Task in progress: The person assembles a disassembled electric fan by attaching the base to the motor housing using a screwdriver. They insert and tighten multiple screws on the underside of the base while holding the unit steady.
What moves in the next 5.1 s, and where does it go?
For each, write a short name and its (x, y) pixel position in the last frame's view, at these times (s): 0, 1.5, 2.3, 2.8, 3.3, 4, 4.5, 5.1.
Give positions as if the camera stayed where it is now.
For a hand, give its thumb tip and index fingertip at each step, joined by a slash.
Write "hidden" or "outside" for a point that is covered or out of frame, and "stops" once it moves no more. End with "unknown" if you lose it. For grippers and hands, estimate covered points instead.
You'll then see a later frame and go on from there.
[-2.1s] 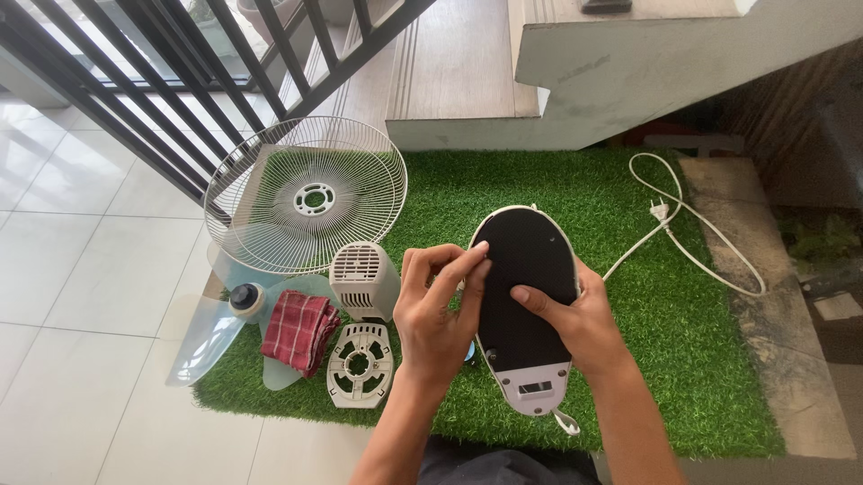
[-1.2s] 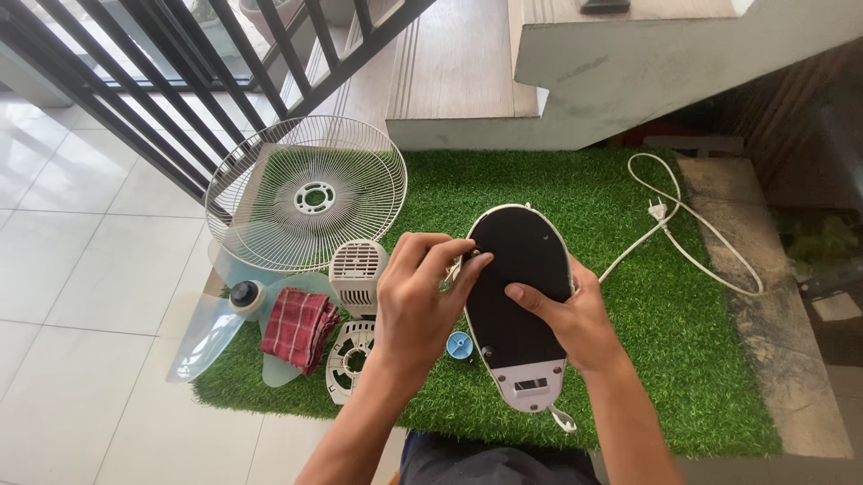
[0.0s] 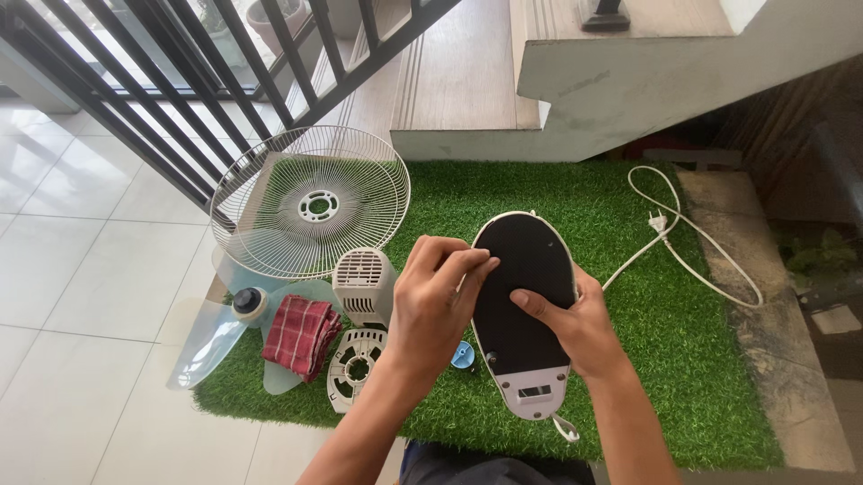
left hand: (491, 263)/(481, 251) (491, 268)/(502, 242) (490, 262)/(497, 240) (497, 259)/(495, 234) (491, 261)/(495, 227) (497, 258)/(493, 232) (491, 257)/(490, 238) (486, 263)/(479, 245)

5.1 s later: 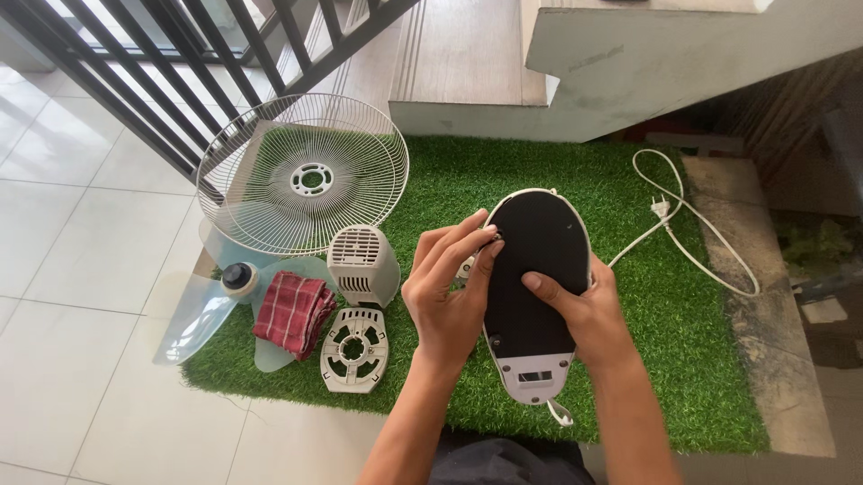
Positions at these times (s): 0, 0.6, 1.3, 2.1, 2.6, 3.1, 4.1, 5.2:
white fan body with black oval base plate: (535, 291) (533, 294) (533, 294) (534, 295) (536, 297) (534, 302) (529, 312) (531, 314)
green-handled screwdriver: hidden hidden hidden hidden hidden (624, 379) (790, 402) (573, 389)
screw with black rubber foot: (498, 236) (496, 239) (496, 241) (496, 242) (494, 255) (494, 255) (494, 255) (486, 269)
left hand: (497, 245)/(492, 227) (496, 248)/(493, 226) (497, 250)/(501, 227) (496, 248)/(495, 230) (505, 261)/(488, 208) (524, 274)/(496, 216) (529, 285)/(495, 224) (533, 292)/(501, 226)
right hand: (524, 278)/(529, 246) (523, 281)/(529, 250) (523, 281)/(529, 253) (526, 281)/(531, 250) (529, 282)/(532, 250) (630, 343)/(632, 332) (803, 431)/(781, 407) (543, 407)/(570, 381)

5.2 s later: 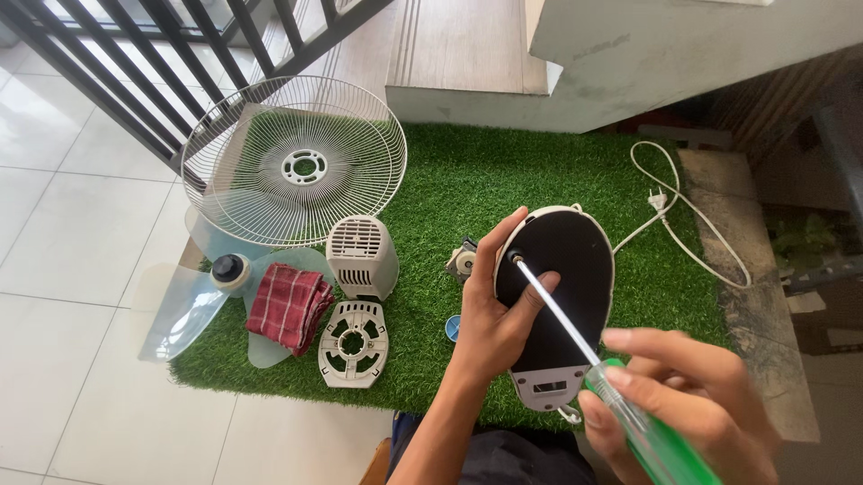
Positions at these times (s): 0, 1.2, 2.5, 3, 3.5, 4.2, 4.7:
green-handled screwdriver: (607, 379) (557, 388) (558, 392) (576, 384) (563, 387) (568, 379) (567, 377)
right hand: (575, 397)/(606, 371) (584, 482)/(587, 435) (568, 481)/(576, 437) (548, 470)/(570, 425) (572, 469)/(588, 437) (579, 464)/(590, 444) (577, 473)/(594, 429)

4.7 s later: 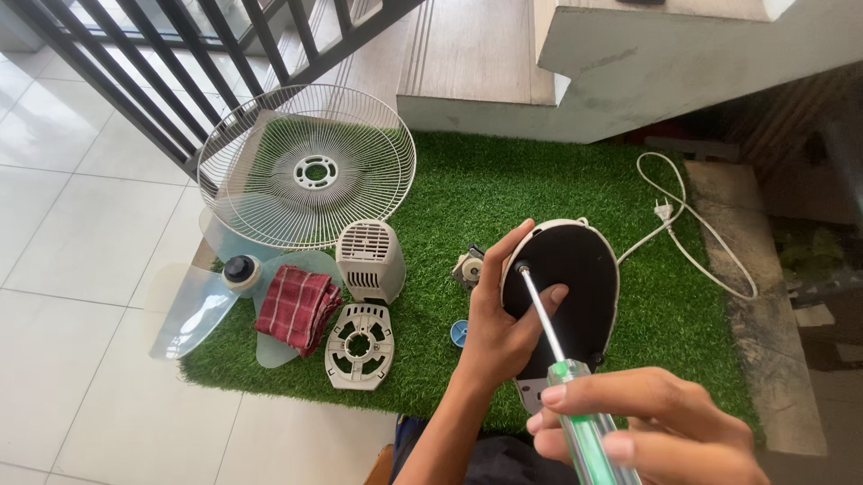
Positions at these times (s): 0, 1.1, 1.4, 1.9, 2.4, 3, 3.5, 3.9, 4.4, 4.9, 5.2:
white fan body with black oval base plate: (560, 313) (559, 313) (560, 316) (557, 315) (557, 314) (556, 314) (562, 298) (553, 288) (571, 278) stops
green-handled screwdriver: (569, 380) (563, 386) (570, 386) (570, 379) (572, 380) (707, 468) (521, 466) (637, 387) (615, 351) stops
screw with black rubber foot: (522, 268) (522, 269) (520, 272) (520, 269) (519, 267) (530, 233) stops
screw with black rubber foot: hidden hidden hidden hidden hidden hidden hidden hidden hidden (475, 345) (478, 327)
left hand: (562, 294)/(528, 227) (562, 294)/(528, 227) (563, 298)/(529, 230) (562, 294)/(528, 226) (562, 293)/(526, 226) (556, 291)/(523, 223) (549, 291)/(526, 210) (539, 281)/(506, 223) (480, 345)/(481, 329) (479, 351)/(478, 342) (472, 334)/(474, 321)
right hand: (578, 473)/(595, 428) (582, 474)/(601, 431) outside/(597, 453) (570, 431)/(608, 388) (591, 473)/(606, 423) outside/(825, 476) (523, 483)/(520, 461) (585, 372)/(614, 346) (588, 338)/(593, 324) stops

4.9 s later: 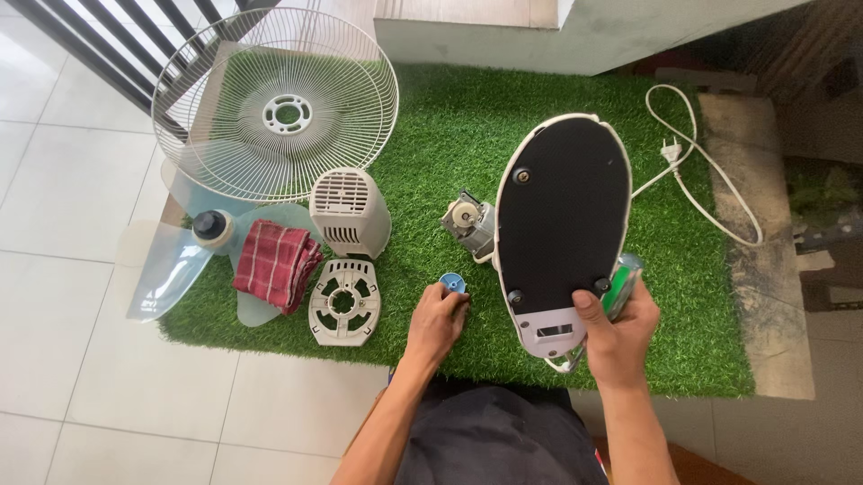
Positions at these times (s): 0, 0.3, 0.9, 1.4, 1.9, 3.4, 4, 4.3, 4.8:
white fan body with black oval base plate: (562, 232) (559, 234) (552, 236) (532, 262) (518, 276) (513, 273) (551, 282) stops
green-handled screwdriver: (608, 307) (608, 307) (602, 309) (589, 318) (581, 324) (580, 323) (770, 369) (735, 383) (732, 369)
screw with black rubber foot: (462, 299) (463, 283) (463, 307) (551, 238) (576, 224) (578, 220) (586, 228) (588, 224) (587, 220)
left hand: (467, 304)/(466, 296) (456, 291)/(458, 277) (458, 314)/(458, 300) (544, 258)/(545, 220) (565, 235)/(574, 210) (563, 230)/(573, 214) (580, 243)/(586, 212) (579, 239)/(588, 208) (575, 236)/(585, 204)
right hand: (579, 295)/(582, 288) (578, 299)/(584, 285) (574, 299)/(580, 291) (554, 315)/(559, 298) (541, 326)/(553, 300) (540, 322)/(553, 293) (773, 400)/(767, 358) (723, 450)/(753, 394) (717, 434)/(758, 379)

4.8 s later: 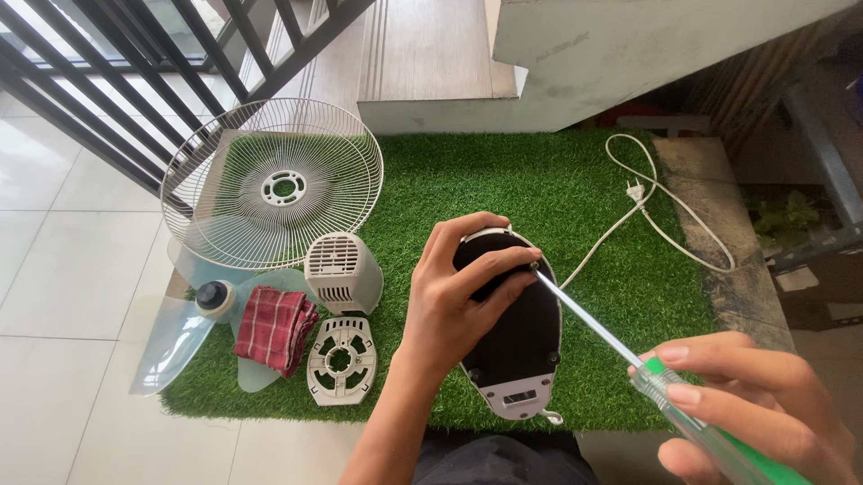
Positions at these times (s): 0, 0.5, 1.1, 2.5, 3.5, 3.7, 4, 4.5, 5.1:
green-handled screwdriver: (662, 385) (659, 381) (662, 381) (654, 375) (638, 372) (632, 375) (642, 372) (632, 381) (635, 376)
right hand: (660, 446)/(681, 391) (644, 431)/(677, 376) (698, 396)/(681, 353) (763, 432)/(694, 400) (686, 469)/(692, 427) (694, 462)/(682, 423) (710, 448)/(687, 408) (684, 479)/(710, 422) (698, 444)/(677, 364)

